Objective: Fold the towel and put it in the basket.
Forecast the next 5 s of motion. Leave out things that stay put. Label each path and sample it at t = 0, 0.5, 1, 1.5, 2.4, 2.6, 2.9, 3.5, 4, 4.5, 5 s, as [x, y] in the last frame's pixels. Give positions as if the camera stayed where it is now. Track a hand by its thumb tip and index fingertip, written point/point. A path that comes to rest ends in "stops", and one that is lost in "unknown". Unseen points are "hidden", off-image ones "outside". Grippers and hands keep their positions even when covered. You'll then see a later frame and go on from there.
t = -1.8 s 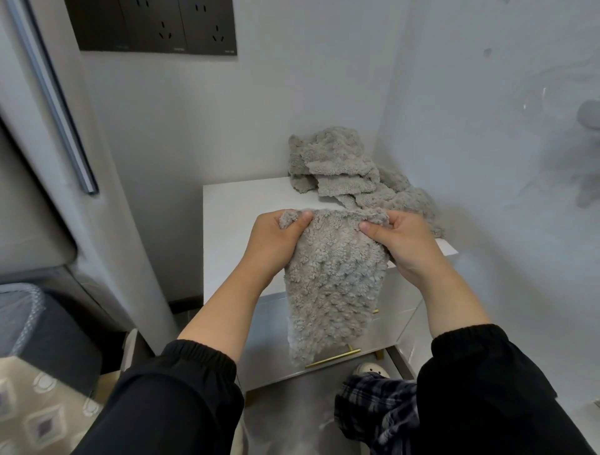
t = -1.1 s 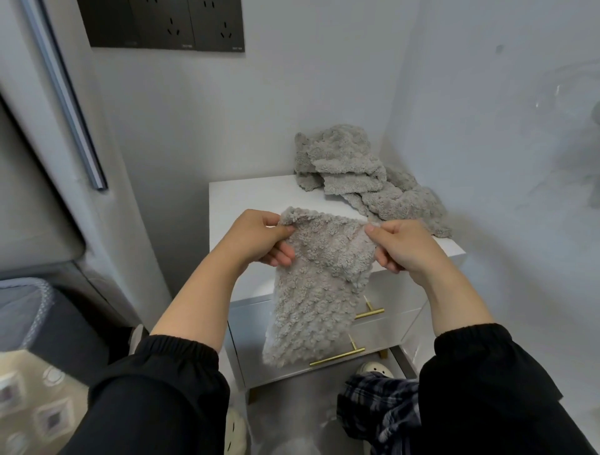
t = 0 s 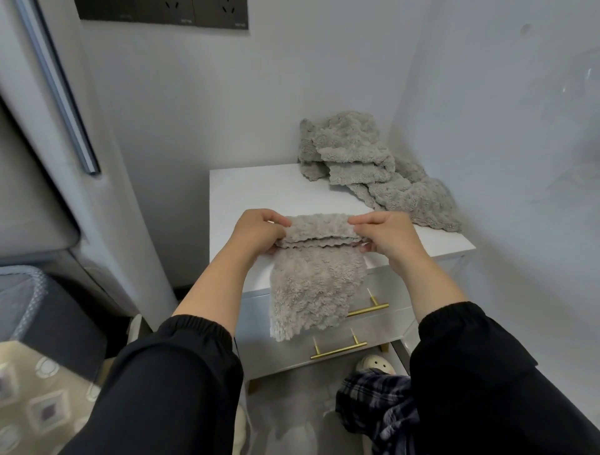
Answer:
gray textured towel: [319, 272] [318, 273] [318, 271] [327, 251] [327, 244] [325, 233] [326, 238] [327, 244] [330, 249] [359, 219] [522, 288]
left hand: [279, 233]/[291, 229] [292, 234]/[286, 225] [285, 233]/[285, 229] [290, 222]/[294, 213] [288, 230]/[295, 212] [276, 221]/[289, 210] [281, 232]/[297, 226] [312, 245]/[310, 220] [316, 257]/[305, 238] [352, 224]/[335, 207] [516, 295]/[512, 278]
right hand: [355, 229]/[348, 221] [345, 244]/[354, 214] [350, 230]/[358, 228] [360, 224]/[354, 214] [358, 228]/[351, 212] [364, 226]/[357, 207] [368, 238]/[355, 222] [341, 235]/[344, 209] [340, 257]/[346, 235] [380, 209]/[371, 206] [567, 275]/[575, 273]

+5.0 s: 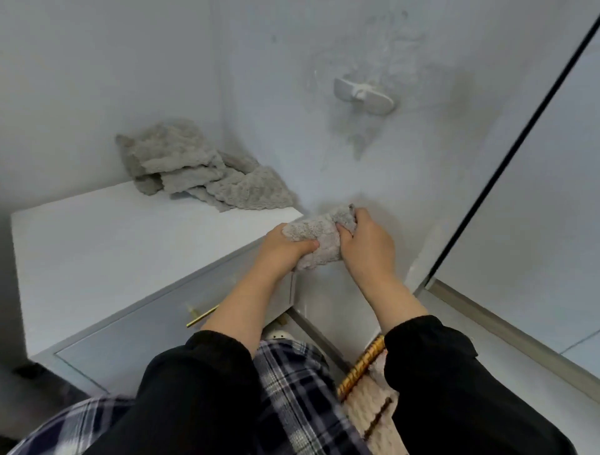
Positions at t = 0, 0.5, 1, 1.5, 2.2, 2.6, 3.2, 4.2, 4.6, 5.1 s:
gray textured towel: [322, 237] [433, 309] [427, 335] [463, 396] [453, 406] [457, 406] [460, 397] hidden hidden hidden
left hand: [318, 244]/[313, 232] [418, 326]/[414, 313] [416, 348]/[409, 341] [370, 357]/[370, 362] [364, 366]/[363, 368] [359, 361]/[359, 368] [368, 367]/[366, 367] [259, 264]/[258, 250] [175, 247]/[158, 226] [168, 253]/[156, 235]
right hand: [342, 219]/[349, 215] [461, 293]/[465, 288] [442, 338]/[425, 332] [479, 399]/[475, 393] [470, 406]/[470, 391] [446, 406]/[458, 401] [442, 397]/[455, 396] [295, 271]/[294, 255] [232, 249]/[235, 230] [238, 202]/[244, 199]

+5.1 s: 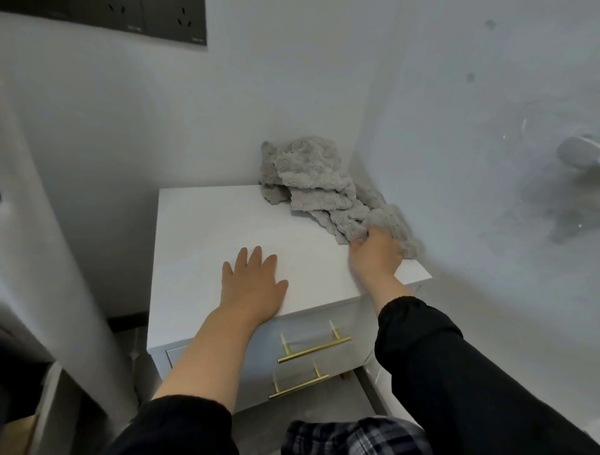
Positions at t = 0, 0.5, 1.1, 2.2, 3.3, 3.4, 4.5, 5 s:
gray textured towel: [367, 223] [364, 210] [312, 246] [311, 260] [291, 268] [294, 241] [294, 278] [293, 273]
left hand: [281, 274]/[272, 249] [277, 271]/[261, 230] [275, 224]/[279, 229] [250, 219]/[269, 227] [206, 194]/[218, 200] [200, 179]/[216, 183] [212, 297]/[220, 299] [267, 290]/[256, 260]
right hand: [359, 239]/[364, 236] [416, 199]/[414, 213] [349, 216]/[338, 226] [389, 192]/[352, 194] [382, 207]/[365, 211] [398, 191]/[377, 194] [377, 299]/[372, 293] [343, 284]/[339, 279]

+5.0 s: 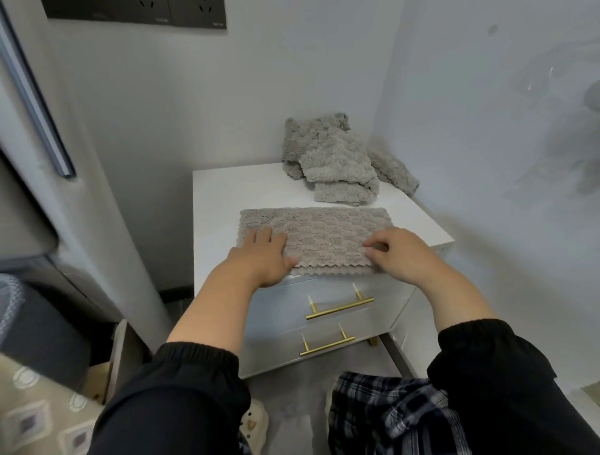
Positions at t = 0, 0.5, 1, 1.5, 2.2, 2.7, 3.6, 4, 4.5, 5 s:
gray textured towel: [317, 239] [313, 222] [316, 226] [319, 231] [346, 271] [344, 264] [333, 263] [319, 264] [306, 257] [307, 266]
left hand: [293, 254]/[282, 229] [287, 246]/[286, 220] [274, 233]/[286, 234] [307, 235]/[306, 233] [337, 232]/[337, 237] [330, 224]/[327, 218] [300, 220]/[293, 229] [274, 213]/[280, 216] [266, 181]/[276, 197] [267, 233]/[275, 231]
right hand: [364, 247]/[361, 244] [343, 245]/[342, 225] [351, 235]/[350, 236] [413, 233]/[415, 249] [395, 219]/[401, 213] [373, 210]/[369, 195] [354, 215]/[357, 225] [351, 212]/[352, 213] [335, 199]/[337, 194] [331, 230]/[330, 222]

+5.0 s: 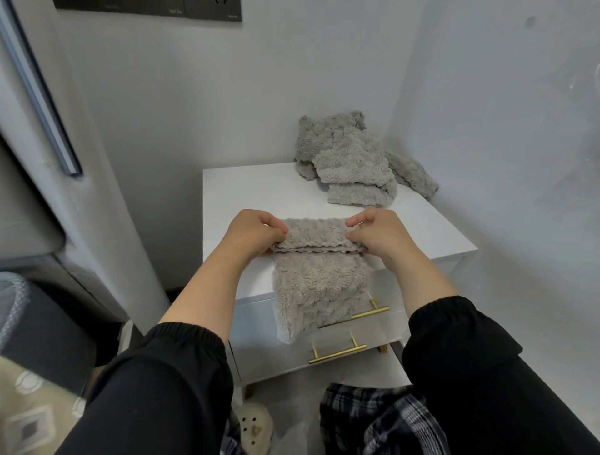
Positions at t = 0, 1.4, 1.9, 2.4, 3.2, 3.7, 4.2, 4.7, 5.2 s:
gray textured towel: [321, 272] [322, 249] [323, 258] [322, 259] [323, 240] [326, 248] [325, 243] [352, 230] [564, 320]
left hand: [280, 237]/[288, 235] [281, 217]/[284, 214] [283, 221]/[281, 237] [294, 241]/[290, 213] [280, 228]/[293, 232] [310, 244]/[295, 220] [311, 245]/[302, 229] [344, 230]/[335, 212] [521, 313]/[522, 294]
right hand: [346, 235]/[345, 226] [354, 222]/[351, 211] [341, 228]/[353, 239] [346, 244]/[348, 223] [355, 247]/[353, 229] [343, 246]/[358, 236] [336, 252]/[343, 225] [378, 197]/[366, 211] outside

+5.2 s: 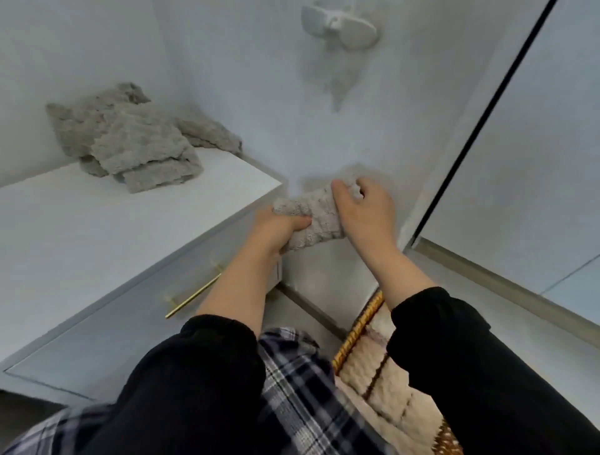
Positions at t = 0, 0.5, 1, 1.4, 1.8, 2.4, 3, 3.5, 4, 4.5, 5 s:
gray textured towel: [317, 216] [420, 282] [411, 311] [398, 343] [366, 371] [368, 367] [365, 365] [353, 374] [353, 374] hidden hidden
left hand: [311, 222]/[306, 208] [420, 286]/[414, 284] [403, 320]/[395, 312] [363, 328]/[353, 326] [355, 342]/[348, 347] [354, 342]/[348, 349] [354, 342]/[348, 348] [345, 306]/[346, 308] [248, 223]/[256, 217] [109, 239]/[103, 218] [110, 241]/[92, 222]
right hand: [339, 179]/[346, 203] [450, 250]/[450, 269] [445, 293]/[416, 294] [406, 336]/[403, 328] [370, 360]/[371, 357] [377, 361]/[388, 360] [379, 361]/[382, 365] [371, 319]/[371, 316] [294, 237]/[291, 231] [172, 212]/[173, 193] [150, 179]/[169, 131]

